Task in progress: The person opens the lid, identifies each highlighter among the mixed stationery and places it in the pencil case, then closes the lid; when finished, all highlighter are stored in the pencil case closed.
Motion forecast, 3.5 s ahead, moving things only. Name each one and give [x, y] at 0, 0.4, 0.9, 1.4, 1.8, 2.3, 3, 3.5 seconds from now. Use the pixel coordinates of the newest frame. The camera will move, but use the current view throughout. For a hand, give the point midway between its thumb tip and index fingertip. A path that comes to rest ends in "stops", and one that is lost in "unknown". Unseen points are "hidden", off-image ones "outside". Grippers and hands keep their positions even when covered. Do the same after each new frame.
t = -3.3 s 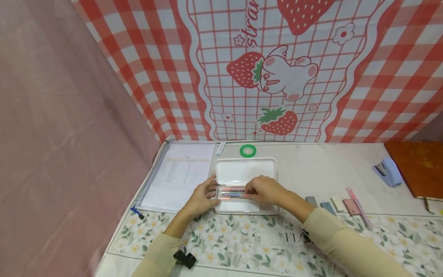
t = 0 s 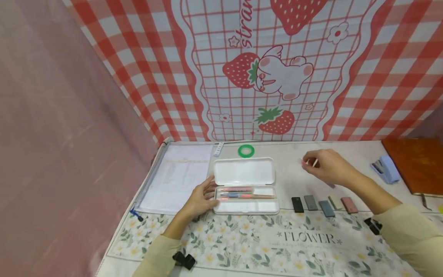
white pencil case: [246, 189] [246, 189] [246, 189] [246, 189] [246, 189] [246, 189] [245, 190] [246, 198]
pink highlighter: [318, 172] [272, 173] [256, 183] [252, 190] [250, 192] [250, 192] [250, 192] hidden
right hand: [302, 167] [261, 173] [244, 182] [244, 190] [249, 186] [274, 162] [272, 169] [273, 194]

